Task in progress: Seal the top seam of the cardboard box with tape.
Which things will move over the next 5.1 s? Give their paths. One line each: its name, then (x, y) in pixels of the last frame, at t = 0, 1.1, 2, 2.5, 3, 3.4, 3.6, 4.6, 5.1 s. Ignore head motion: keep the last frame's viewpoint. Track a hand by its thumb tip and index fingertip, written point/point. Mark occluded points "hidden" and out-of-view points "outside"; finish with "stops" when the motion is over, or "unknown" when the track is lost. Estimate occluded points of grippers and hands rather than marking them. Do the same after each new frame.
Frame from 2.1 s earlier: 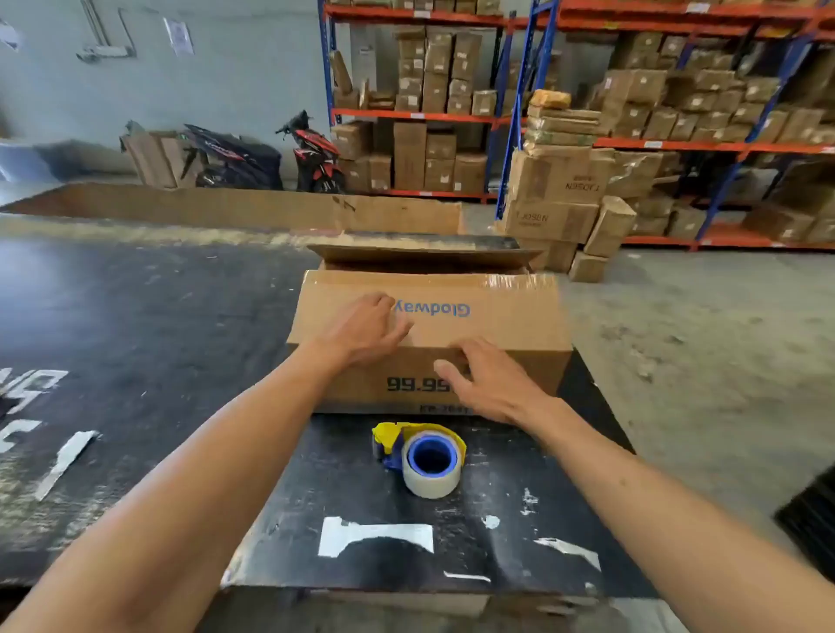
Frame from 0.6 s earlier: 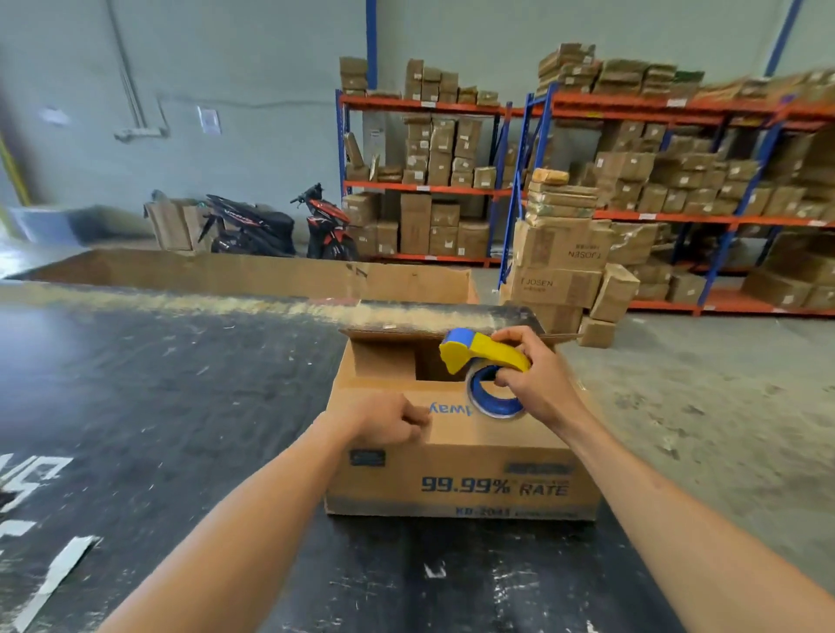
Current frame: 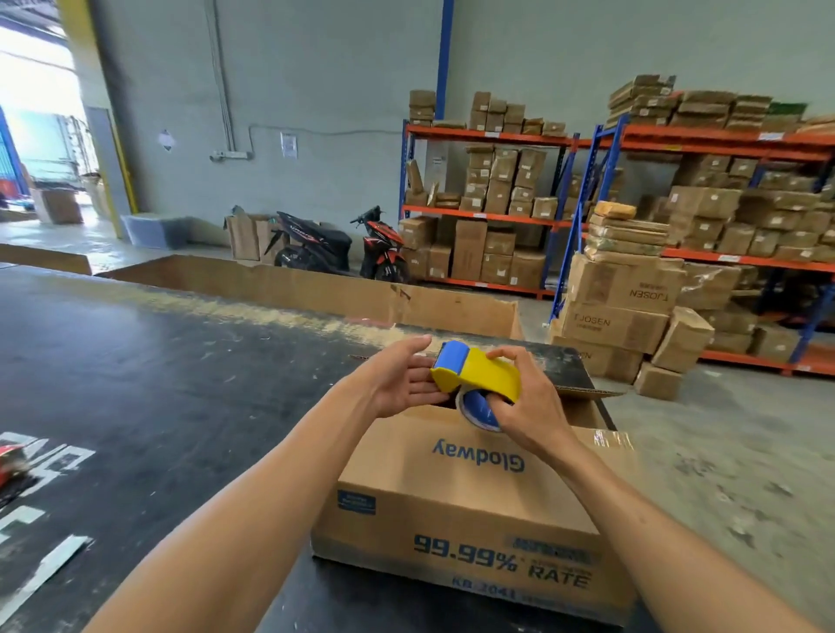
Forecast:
yellow and blue tape dispenser: (478, 380) (431, 367) (429, 376) (448, 391) (452, 395) (453, 397) (451, 397) (448, 397) (480, 401)
Glodway cardboard box: (476, 493) (478, 475) stops
left hand: (434, 341)/(444, 369) (395, 359)/(399, 366) (342, 368)/(347, 371) (337, 381)/(340, 386) (345, 388)/(343, 396) (348, 398)/(344, 404) (341, 395)/(318, 379) (398, 425)/(383, 394) (397, 427)/(383, 394)
right hand: (489, 397)/(490, 356) (440, 374)/(438, 346) (427, 375)/(422, 348) (453, 393)/(438, 366) (452, 394)/(439, 371) (452, 396)/(440, 372) (451, 396)/(438, 372) (442, 385)/(430, 374) (477, 391)/(462, 377)

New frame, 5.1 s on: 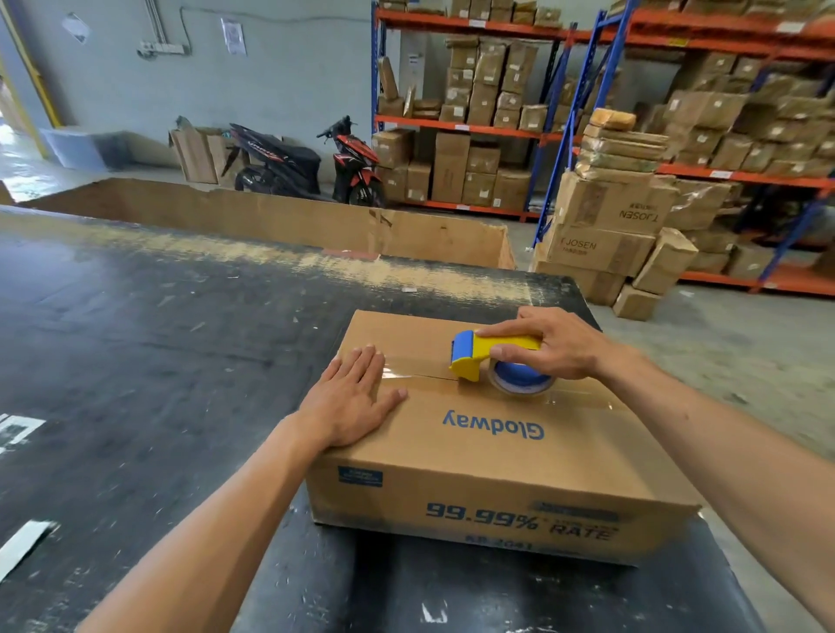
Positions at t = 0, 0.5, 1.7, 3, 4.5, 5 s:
yellow and blue tape dispenser: (502, 359) (587, 366) (574, 372) (708, 402) (700, 412) (685, 422)
left hand: (402, 388)/(381, 348) (405, 391)/(386, 350) (515, 401)/(503, 361) (545, 414)/(507, 364) (592, 416)/(582, 377) (595, 419)/(600, 384)
right hand: (495, 345)/(476, 328) (583, 356)/(555, 336) (559, 356)/(531, 340) (700, 397)/(673, 368) (699, 410)/(665, 375) (673, 428)/(648, 394)

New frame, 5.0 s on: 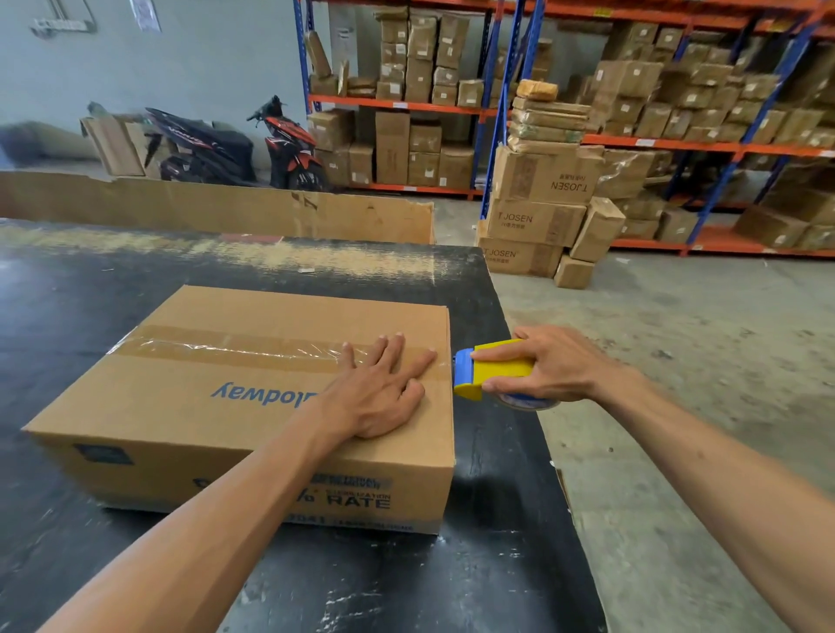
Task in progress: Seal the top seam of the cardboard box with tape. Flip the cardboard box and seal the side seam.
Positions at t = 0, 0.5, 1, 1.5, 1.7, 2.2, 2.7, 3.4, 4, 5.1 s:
yellow and blue tape dispenser: (502, 373) (491, 366) (517, 368) (519, 366) (510, 366) (491, 383) (435, 400) (363, 462) (304, 459) (182, 470)
Glodway cardboard box: (267, 405) (267, 405) (267, 405) (267, 405) (267, 405) (194, 432) (207, 456) (227, 443) (244, 423) (244, 423)
left hand: (418, 379)/(431, 344) (445, 380)/(437, 342) (461, 382)/(451, 365) (453, 381)/(436, 341) (445, 372)/(434, 342) (461, 441)/(427, 364) (289, 497)/(343, 413) (271, 477)/(290, 398) (253, 468)/(286, 391) (138, 444)/(164, 414)
right hand: (487, 380)/(474, 349) (467, 390)/(451, 356) (492, 385)/(481, 348) (492, 355)/(495, 326) (485, 341)/(495, 317) (466, 344)/(485, 323) (413, 361)/(431, 333) (335, 428)/(355, 387) (272, 429)/(307, 384) (159, 526)/(171, 412)

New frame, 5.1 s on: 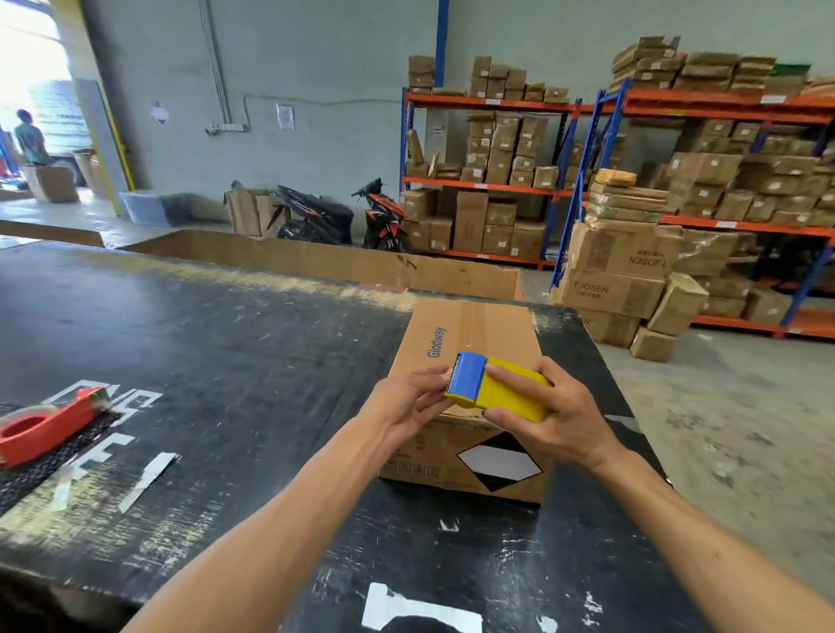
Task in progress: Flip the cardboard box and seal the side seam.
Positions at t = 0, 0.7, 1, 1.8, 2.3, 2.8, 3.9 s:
yellow and blue tape dispenser: (500, 386) (503, 396) (488, 403) (488, 401) (483, 402) (480, 399) (539, 408)
left hand: (449, 381)/(451, 371) (392, 394)/(378, 381) (380, 399)/(378, 382) (381, 398)/(371, 383) (412, 412)/(412, 393) (416, 410)/(416, 372) (433, 411)/(434, 372)
right hand: (493, 411)/(489, 359) (495, 414)/(481, 370) (478, 420)/(464, 379) (474, 420)/(462, 385) (469, 424)/(457, 385) (466, 419)/(454, 383) (527, 427)/(510, 391)

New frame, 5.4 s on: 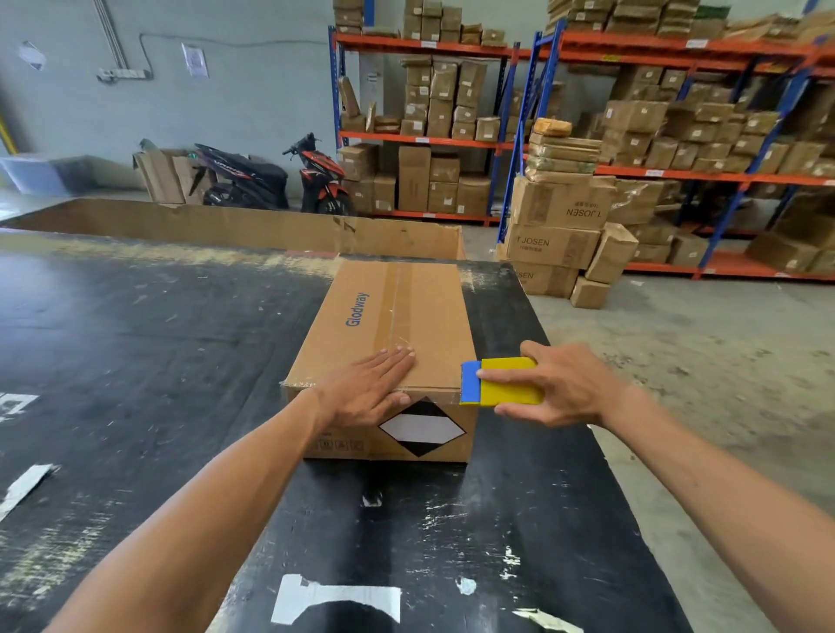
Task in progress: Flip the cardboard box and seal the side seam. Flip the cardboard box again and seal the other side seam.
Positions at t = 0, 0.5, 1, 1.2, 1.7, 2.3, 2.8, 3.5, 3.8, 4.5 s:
yellow and blue tape dispenser: (505, 382) (529, 385) (531, 386) (535, 385) (523, 389) (555, 404) (553, 371) (547, 348) (561, 334) (546, 343)
Glodway cardboard box: (389, 359) (389, 359) (389, 359) (389, 359) (389, 359) (389, 359) (402, 355) (456, 374) (408, 376) (397, 377)
left hand: (410, 390)/(412, 348) (414, 392)/(418, 351) (489, 409)/(488, 352) (483, 409)/(477, 349) (484, 408)/(478, 350) (488, 379)/(475, 345) (475, 395)/(484, 361) (400, 379)/(395, 342) (383, 337)/(352, 334) (444, 385)/(422, 352)
right hand: (497, 403)/(478, 366) (526, 407)/(505, 370) (527, 411)/(508, 377) (532, 409)/(513, 372) (520, 416)/(504, 385) (564, 448)/(551, 413) (547, 412)/(544, 379) (529, 374)/(530, 340) (537, 350)/(544, 313) (527, 347)/(538, 314)

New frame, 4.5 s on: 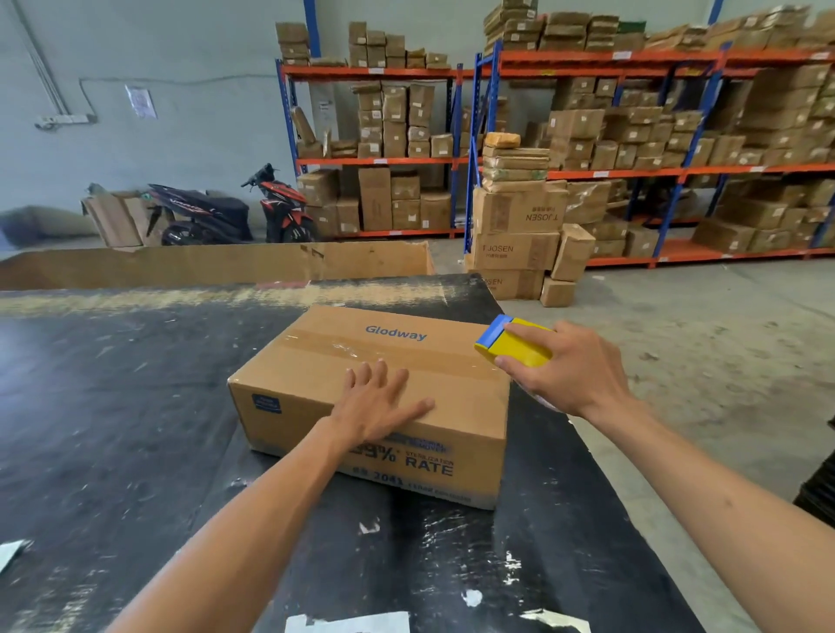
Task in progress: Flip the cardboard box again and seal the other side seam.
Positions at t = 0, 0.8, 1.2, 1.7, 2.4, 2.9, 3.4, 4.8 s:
yellow and blue tape dispenser: (518, 348) (479, 363) (450, 367) (464, 371) (435, 386) (420, 392) (433, 392) (414, 401)
left hand: (428, 401)/(403, 371) (417, 439)/(411, 376) (408, 434)/(413, 387) (412, 421)/(413, 376) (379, 367)/(394, 365) (374, 383)/(381, 368) (322, 397)/(325, 380) (309, 407)/(307, 402)
right hand: (501, 355)/(508, 322) (461, 357)/(469, 329) (435, 364)/(443, 332) (449, 368)/(453, 334) (434, 417)/(422, 361) (419, 419)/(405, 361) (427, 417)/(405, 367) (430, 419)/(384, 384)

